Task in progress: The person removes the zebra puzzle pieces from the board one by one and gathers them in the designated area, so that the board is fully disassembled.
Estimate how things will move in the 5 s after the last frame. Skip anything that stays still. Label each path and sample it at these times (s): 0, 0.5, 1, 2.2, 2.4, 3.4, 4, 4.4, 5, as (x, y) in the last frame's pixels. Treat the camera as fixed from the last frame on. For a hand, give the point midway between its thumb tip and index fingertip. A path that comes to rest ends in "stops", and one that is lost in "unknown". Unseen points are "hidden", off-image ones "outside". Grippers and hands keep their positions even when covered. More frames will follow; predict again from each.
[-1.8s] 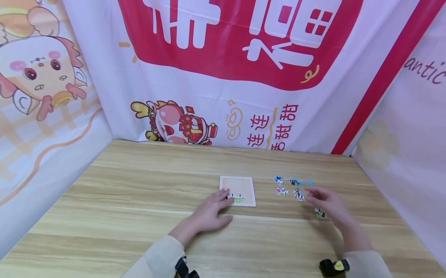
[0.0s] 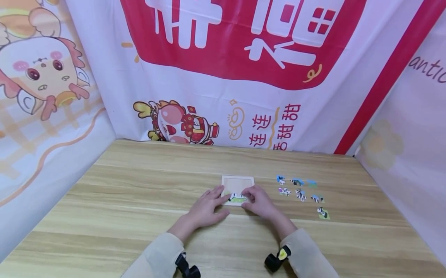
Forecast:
zebra legs puzzle piece with green grass edge: (238, 198) (238, 197) (238, 197) (237, 198) (238, 198) (280, 191) (306, 200) (308, 207) (307, 211)
right hand: (238, 199) (237, 198) (237, 197) (237, 197) (237, 196) (278, 190) (306, 200) (308, 205) (305, 209)

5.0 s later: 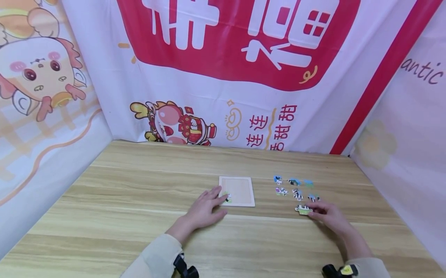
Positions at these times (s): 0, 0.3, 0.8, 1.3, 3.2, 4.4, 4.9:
right hand: (302, 208) (302, 208) (301, 207) (302, 202) (228, 195) (226, 197) (231, 192)

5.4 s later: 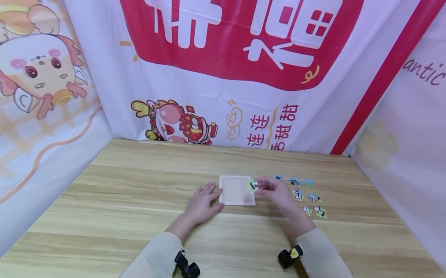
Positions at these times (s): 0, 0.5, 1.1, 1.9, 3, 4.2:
green corner puzzle piece with black marking: (252, 185) (281, 190) (288, 198) (286, 206) stops
right hand: (252, 185) (280, 191) (288, 200) (285, 206) (288, 198) (291, 192)

